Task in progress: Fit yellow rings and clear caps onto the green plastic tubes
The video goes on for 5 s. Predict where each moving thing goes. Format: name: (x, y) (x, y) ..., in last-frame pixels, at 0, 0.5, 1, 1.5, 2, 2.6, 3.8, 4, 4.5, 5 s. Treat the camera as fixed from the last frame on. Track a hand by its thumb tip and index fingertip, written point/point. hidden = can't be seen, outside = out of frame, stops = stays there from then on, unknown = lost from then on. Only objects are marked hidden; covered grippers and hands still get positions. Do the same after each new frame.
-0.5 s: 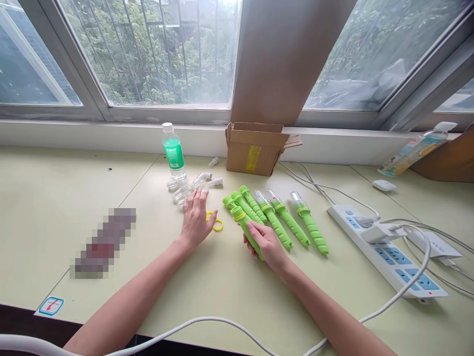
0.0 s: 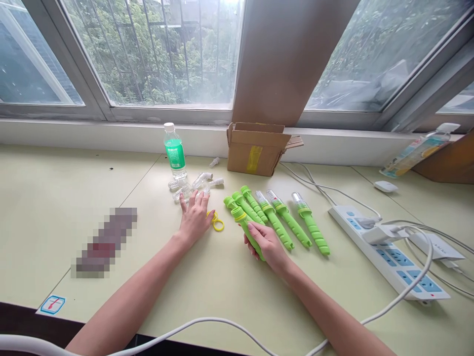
yellow ring: (241, 218) (240, 218) (240, 218) (239, 217) (239, 218) (239, 218) (235, 225) stops
white plastic nozzle insert: (204, 196) (204, 196) (209, 194) (215, 197) (216, 203) (214, 208) (213, 207) (214, 209) (221, 214) (222, 213)
left hand: (212, 210)/(211, 196) (208, 207)/(206, 196) (212, 208)/(213, 204) (215, 212)/(220, 202) (214, 211)/(216, 208) (213, 211)/(212, 206) (216, 212)/(219, 205) (211, 211)/(213, 202) (224, 214)/(221, 207) (224, 213)/(222, 206)
right hand: (248, 226)/(249, 242) (248, 226)/(247, 242) (247, 226)/(247, 243) (247, 226)/(247, 243) (247, 227)/(247, 244) (247, 227)/(247, 244) (243, 233)/(239, 240) (243, 233)/(235, 229) (239, 239)/(240, 225) (242, 236)/(240, 233)

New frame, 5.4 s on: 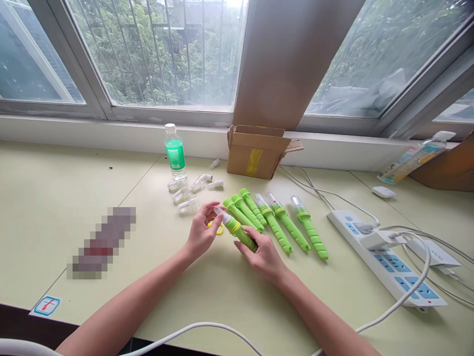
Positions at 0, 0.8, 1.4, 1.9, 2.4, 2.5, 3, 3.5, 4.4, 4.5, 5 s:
left hand: (224, 216)/(221, 206) (227, 219)/(219, 211) (225, 219)/(220, 211) (225, 219)/(220, 212) (226, 221)/(220, 212) (226, 221)/(220, 212) (225, 223)/(224, 215) (224, 224)/(223, 220) stops

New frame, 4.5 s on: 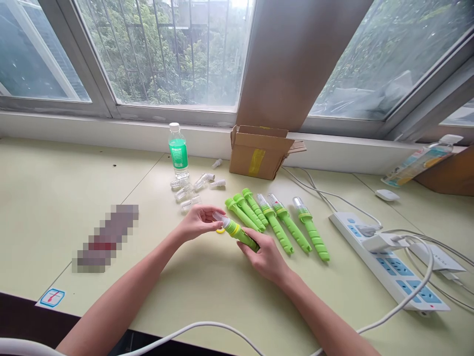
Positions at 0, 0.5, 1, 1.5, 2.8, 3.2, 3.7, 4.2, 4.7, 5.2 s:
green plastic tube: (245, 237) (245, 237) (246, 236) (257, 230) (244, 236) (246, 233) (246, 233) (247, 232) (245, 236) (247, 231)
yellow ring: (235, 230) (235, 230) (237, 227) (251, 221) (230, 226) (232, 225) (229, 223) (232, 222) (231, 224) (233, 220)
white plastic nozzle insert: (224, 221) (224, 220) (225, 214) (243, 205) (222, 219) (223, 219) (221, 218) (223, 217) (223, 217) (225, 214)
clear plastic cap: (190, 204) (190, 204) (190, 204) (189, 202) (213, 213) (213, 214) (211, 211) (213, 210) (215, 211) (217, 208)
left hand: (225, 226)/(227, 217) (226, 226)/(227, 218) (227, 220)/(225, 203) (198, 209)/(200, 197) (223, 215)/(220, 208) (222, 210)/(218, 212) (221, 209)/(217, 208) (222, 211)/(218, 204) (221, 211)/(219, 200) (220, 207)/(219, 203)
right hand: (241, 243)/(235, 233) (241, 243)/(235, 233) (241, 241)/(237, 233) (250, 234)/(248, 226) (244, 241)/(242, 232) (246, 238)/(241, 226) (245, 238)/(242, 232) (246, 236)/(243, 228) (245, 235)/(247, 253) (245, 236)/(245, 230)

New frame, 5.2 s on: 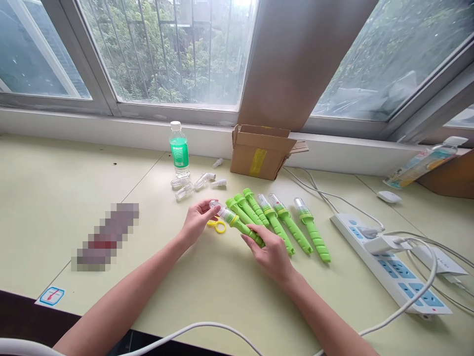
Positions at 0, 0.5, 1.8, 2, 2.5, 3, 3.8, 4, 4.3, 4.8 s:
green plastic tube: (248, 231) (249, 232) (242, 252) (243, 243) (240, 247) (238, 252) (240, 248) (241, 250) (239, 252) (244, 241)
yellow ring: (234, 221) (234, 221) (224, 240) (225, 233) (223, 237) (223, 240) (226, 238) (226, 241) (225, 243) (227, 236)
white plastic nozzle insert: (225, 214) (225, 214) (217, 235) (218, 229) (217, 233) (218, 235) (220, 234) (220, 236) (220, 239) (221, 233)
clear plastic cap: (218, 208) (219, 210) (213, 232) (214, 227) (214, 232) (215, 233) (217, 233) (217, 234) (218, 237) (218, 232)
left hand: (221, 207)/(220, 203) (220, 206)/(221, 202) (218, 213)/(215, 217) (219, 209)/(217, 217) (221, 209)/(217, 221) (223, 217)/(218, 216) (222, 209)/(220, 219) (222, 214)/(221, 221) (225, 221)/(223, 221) (223, 211)/(221, 223)
right hand: (245, 237)/(245, 230) (246, 236)/(244, 232) (237, 248)/(242, 268) (240, 244)/(235, 241) (235, 250)/(235, 239) (236, 247)/(230, 260) (237, 251)/(236, 252) (236, 252)/(237, 262) (236, 253)/(235, 264) (241, 244)/(239, 234)

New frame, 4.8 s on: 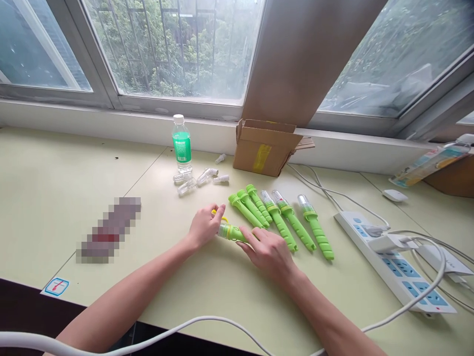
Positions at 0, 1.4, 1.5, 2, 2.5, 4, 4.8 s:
green plastic tube: (247, 237) (271, 210) (282, 209) (305, 212) (302, 215) (305, 222) (305, 222)
yellow ring: (230, 232) (257, 196) (268, 192) (297, 199) (292, 203) stops
white plastic nozzle insert: (223, 229) (251, 189) (262, 184) (292, 191) (288, 197) (293, 197) (293, 197)
clear plastic cap: (221, 228) (248, 186) (259, 181) (290, 188) (286, 195) (291, 194) (291, 194)
yellow ring: (224, 221) (224, 221) (224, 221) (224, 221) (226, 224) hidden (226, 211)
left hand: (226, 207)/(223, 219) (230, 214)/(227, 197) (232, 218)/(230, 200) (232, 226)/(233, 211) (230, 225)/(232, 217) (235, 220)/(233, 214) (228, 213)/(229, 210)
right hand: (243, 241)/(241, 230) (272, 220)/(273, 206) (283, 216)/(284, 202) (305, 218)/(306, 211) (305, 221)/(304, 210) (249, 229)/(243, 219) (253, 233)/(247, 216)

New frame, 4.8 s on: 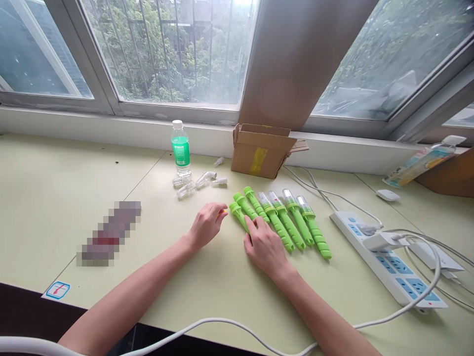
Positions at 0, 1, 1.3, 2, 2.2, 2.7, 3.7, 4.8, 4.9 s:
left hand: (226, 214)/(227, 211) (222, 214)/(230, 207) (219, 212)/(229, 206) (223, 213)/(225, 205) (222, 213)/(226, 206) (222, 206)/(220, 204) (233, 217)/(234, 211) (236, 221)/(223, 218) (236, 221)/(222, 218)

